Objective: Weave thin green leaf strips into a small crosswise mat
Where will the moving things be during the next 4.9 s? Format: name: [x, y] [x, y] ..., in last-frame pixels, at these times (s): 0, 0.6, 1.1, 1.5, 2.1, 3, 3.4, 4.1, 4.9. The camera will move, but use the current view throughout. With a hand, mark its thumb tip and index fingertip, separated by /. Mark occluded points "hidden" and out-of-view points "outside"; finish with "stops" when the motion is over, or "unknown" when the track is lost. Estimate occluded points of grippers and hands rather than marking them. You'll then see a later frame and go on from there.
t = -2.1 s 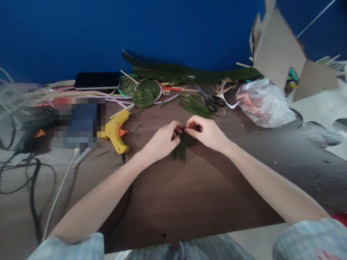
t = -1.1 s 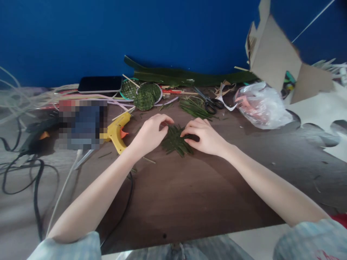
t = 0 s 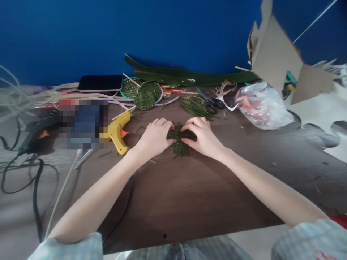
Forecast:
right hand: [183, 138]/[182, 133] [183, 138]/[181, 134] [183, 137]/[187, 133] [183, 138]/[188, 133] [183, 138]/[187, 133] [183, 138]/[186, 132] [182, 138]/[185, 131] [181, 139]/[178, 139] [181, 139]/[178, 140]

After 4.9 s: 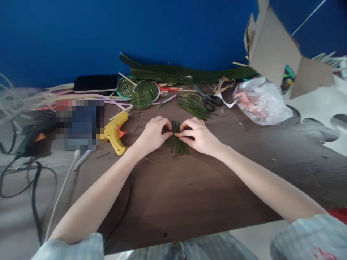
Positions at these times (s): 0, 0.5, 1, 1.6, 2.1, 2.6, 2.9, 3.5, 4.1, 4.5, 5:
small woven green leaf mat: [177, 139] [178, 139] [178, 139] [178, 139] [180, 138] [185, 140] [185, 142] [182, 144] [178, 144] stops
thin green leaf strip: hidden hidden hidden hidden hidden [191, 109] [191, 108] [190, 107] [192, 105] [194, 103] [195, 103]
left hand: [170, 133]/[169, 132] [171, 139]/[170, 132] [171, 139]/[170, 131] [172, 137]/[170, 131] [174, 134]/[174, 132] [182, 147]/[182, 142] [181, 145]/[182, 143] [177, 140]/[179, 139] [163, 129]/[167, 129] stops
right hand: [179, 138]/[176, 138] [177, 140]/[176, 138] [177, 138]/[178, 138] [181, 132]/[177, 133] [204, 114]/[201, 111] [199, 118]/[204, 118] [200, 113]/[203, 119] [201, 113]/[201, 116] [206, 106]/[201, 110] [208, 106]/[204, 111] [209, 102]/[207, 109]

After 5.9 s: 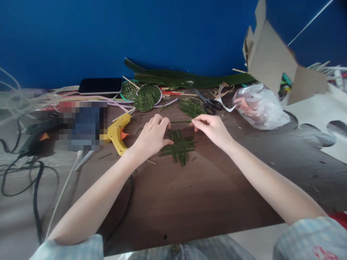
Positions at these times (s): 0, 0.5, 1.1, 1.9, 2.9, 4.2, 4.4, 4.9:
thin green leaf strip: [181, 122] [178, 130] [178, 131] [179, 133] [178, 131] hidden hidden hidden
left hand: [170, 142]/[167, 130] [170, 141]/[170, 130] [170, 141]/[171, 130] [171, 142]/[171, 134] [170, 137]/[172, 139] stops
right hand: [192, 121]/[192, 128] [188, 131]/[190, 135] [188, 133]/[192, 137] [187, 134]/[194, 138] [183, 130]/[178, 129] [178, 138]/[175, 131] [178, 138]/[175, 131] [181, 132]/[176, 126]

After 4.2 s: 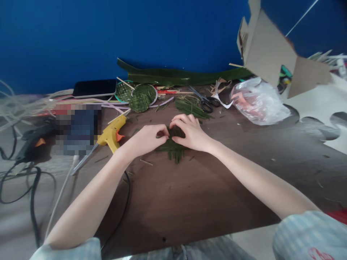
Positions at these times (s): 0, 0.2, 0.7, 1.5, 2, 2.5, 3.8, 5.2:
left hand: [166, 137]/[167, 140] [165, 137]/[167, 139] [166, 137]/[168, 138] [166, 137]/[167, 139] [166, 137]/[166, 138] [171, 140]/[168, 138] [168, 135]/[170, 133] [168, 135]/[169, 139]
right hand: [175, 138]/[171, 131] [175, 138]/[171, 131] [177, 132]/[172, 125] [176, 133]/[171, 132] [175, 133]/[172, 134] [173, 137]/[172, 131] [181, 132]/[179, 131] [176, 134]/[174, 132]

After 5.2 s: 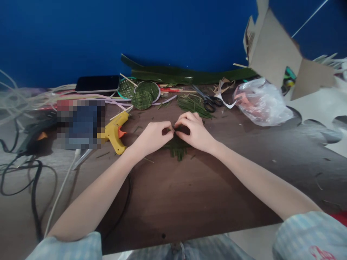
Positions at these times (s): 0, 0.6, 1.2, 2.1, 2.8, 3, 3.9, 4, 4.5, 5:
left hand: [170, 133]/[171, 137] [170, 132]/[170, 137] [169, 133]/[171, 136] [173, 131]/[170, 136] [169, 134]/[176, 132] [168, 135]/[175, 134] [167, 134]/[175, 135] [167, 134]/[175, 135] [168, 136]/[178, 135] [175, 142]/[174, 133]
right hand: [178, 132]/[176, 131] [179, 132]/[175, 128] [182, 132]/[179, 131] [182, 133]/[179, 130] [181, 133]/[179, 125] [180, 133]/[179, 125] [181, 134]/[180, 127] [181, 134]/[180, 127] [181, 131]/[180, 127] [184, 132]/[183, 126]

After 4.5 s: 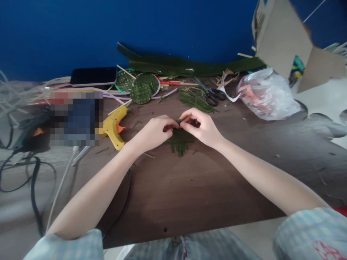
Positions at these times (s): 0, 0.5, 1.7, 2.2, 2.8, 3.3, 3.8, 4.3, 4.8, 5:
left hand: [169, 131]/[178, 130] [175, 137]/[175, 128] [175, 137]/[178, 127] [179, 130]/[178, 129] [175, 127]/[177, 128] [175, 127]/[176, 129] [175, 127]/[176, 129] [175, 131]/[182, 130] [179, 139]/[180, 122] [177, 138]/[178, 128]
right hand: [182, 125]/[181, 122] [185, 127]/[184, 121] [183, 124]/[183, 119] [184, 120]/[180, 118] [183, 127]/[182, 125] [183, 128]/[182, 124] [183, 126]/[186, 127] [189, 116]/[190, 119] [186, 123]/[186, 122] [185, 123]/[186, 122]

